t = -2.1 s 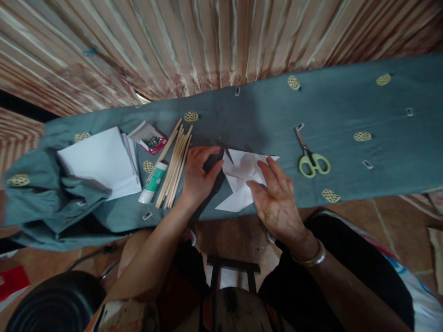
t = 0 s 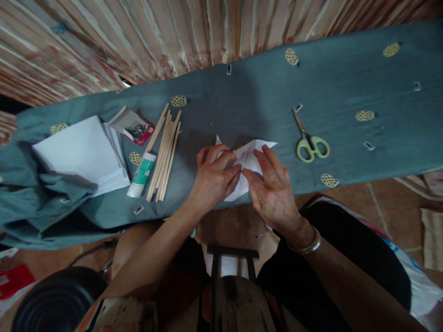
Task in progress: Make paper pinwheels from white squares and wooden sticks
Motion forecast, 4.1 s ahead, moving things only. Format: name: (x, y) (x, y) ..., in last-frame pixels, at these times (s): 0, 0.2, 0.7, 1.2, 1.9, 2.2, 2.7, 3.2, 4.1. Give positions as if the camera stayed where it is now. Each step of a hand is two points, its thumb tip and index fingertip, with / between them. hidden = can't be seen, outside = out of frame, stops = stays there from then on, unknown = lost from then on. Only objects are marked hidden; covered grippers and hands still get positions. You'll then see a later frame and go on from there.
white paper pinwheel: (245, 166) (245, 165) (244, 165) (244, 166) (237, 165) (235, 165) (233, 176) (227, 172) (219, 163)
left hand: (241, 171)/(243, 171) (241, 173)/(245, 173) (241, 173)/(244, 177) (237, 169)/(240, 157) (217, 168)/(205, 143) (214, 166)/(205, 149) (224, 173)/(231, 166) (235, 181)/(228, 171) (220, 168)/(216, 157)
right hand: (250, 180)/(241, 174) (249, 181)/(239, 172) (251, 180)/(236, 165) (251, 183)/(239, 173) (249, 179)/(239, 175) (252, 175)/(240, 173) (251, 184)/(237, 180) (243, 199)/(226, 178) (246, 198)/(241, 167)

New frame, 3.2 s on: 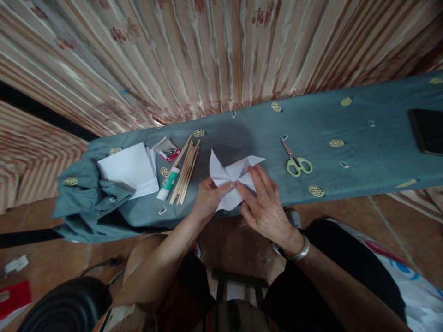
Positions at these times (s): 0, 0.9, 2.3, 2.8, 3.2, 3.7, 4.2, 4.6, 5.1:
white paper pinwheel: (233, 179) (228, 172) (230, 177) (116, 150) (87, 159) (91, 158) (152, 157) (190, 155) (219, 158)
small metal thumbtack: hidden hidden hidden hidden hidden hidden (231, 172) (237, 172) (240, 169)
left hand: (239, 183)/(234, 179) (229, 175)/(225, 169) (232, 182)/(228, 176) (118, 152)/(117, 148) (88, 160)/(88, 157) (91, 159)/(96, 157) (151, 159)/(151, 158) (190, 160)/(187, 157) (217, 162)/(214, 157)
right hand: (246, 202)/(232, 182) (247, 196)/(242, 172) (228, 178)/(237, 181) (197, 162)/(194, 162) (170, 151)/(171, 152) (164, 148)/(165, 151) (228, 172)/(236, 174) (237, 176)/(238, 175) (238, 173)/(242, 170)

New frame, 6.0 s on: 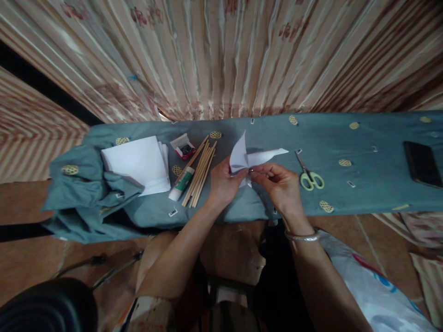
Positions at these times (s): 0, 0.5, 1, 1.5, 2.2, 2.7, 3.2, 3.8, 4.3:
white paper pinwheel: (246, 162) (245, 163) (246, 163) (247, 164) (248, 166) (249, 167) (249, 168) stops
small metal thumbtack: (252, 171) (251, 172) (251, 174) (252, 175) (252, 175) (252, 176) (253, 179) stops
left hand: (246, 170)/(246, 165) (246, 171)/(245, 165) (246, 172)/(246, 164) (247, 172)/(246, 164) (247, 174)/(246, 166) (247, 177)/(249, 165) (248, 178)/(248, 168) (248, 177)/(247, 168) (251, 179)/(250, 170)
right hand: (250, 173)/(253, 172) (250, 175)/(254, 173) (251, 177)/(252, 177) (253, 177)/(253, 179) (251, 178)/(253, 179) (253, 178)/(252, 178) (252, 178)/(252, 180) (253, 177)/(262, 181) (253, 178)/(263, 163)

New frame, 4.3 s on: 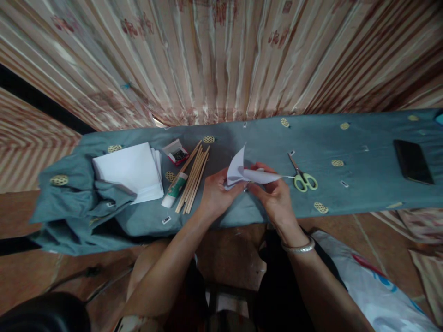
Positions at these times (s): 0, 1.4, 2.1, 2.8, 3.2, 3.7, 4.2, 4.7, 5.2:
right hand: (245, 183)/(255, 166) (252, 183)/(248, 183) (249, 183)/(247, 185) (248, 184)/(248, 187) (247, 183)/(248, 187) (248, 184)/(246, 186) (249, 181)/(250, 181) (252, 184)/(250, 177) (247, 188)/(247, 181)

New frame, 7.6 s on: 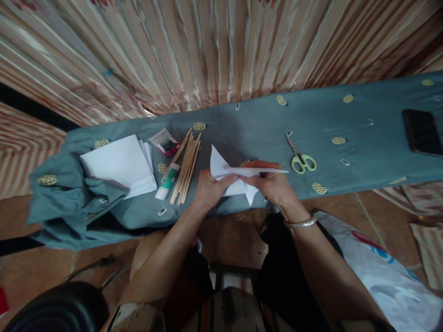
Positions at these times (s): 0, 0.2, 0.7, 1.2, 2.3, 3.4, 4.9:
white paper pinwheel: (237, 174) (238, 175) (237, 173) (236, 173) (236, 179) (250, 201) (239, 196)
left hand: (238, 176)/(232, 178) (238, 176)/(231, 179) (238, 175)/(231, 177) (237, 175)/(230, 176) (236, 179)/(231, 181) (241, 188)/(240, 190) (244, 200)/(237, 193)
right hand: (239, 177)/(240, 172) (240, 177)/(240, 174) (239, 176)/(241, 172) (238, 176)/(239, 172) (240, 182)/(243, 176) (248, 198)/(243, 192) (244, 201)/(242, 195)

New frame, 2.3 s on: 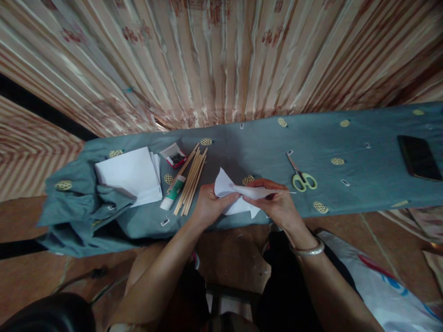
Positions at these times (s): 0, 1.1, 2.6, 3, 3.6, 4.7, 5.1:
white paper pinwheel: (239, 194) (253, 216) (242, 211) (239, 210) (251, 204) (286, 221) (296, 219)
wooden stick: hidden hidden hidden hidden (184, 186) (258, 196) (269, 198)
left hand: (240, 194)/(235, 195) (245, 203)/(243, 205) (247, 215)/(240, 208) (244, 218)/(239, 207) (177, 188)/(179, 179) (257, 207)/(254, 204) (263, 211)/(265, 210)
right hand: (243, 197)/(247, 191) (251, 214)/(246, 207) (247, 216)/(245, 209) (242, 213)/(241, 207) (259, 208)/(254, 202) (286, 219)/(283, 209) (298, 216)/(294, 206)

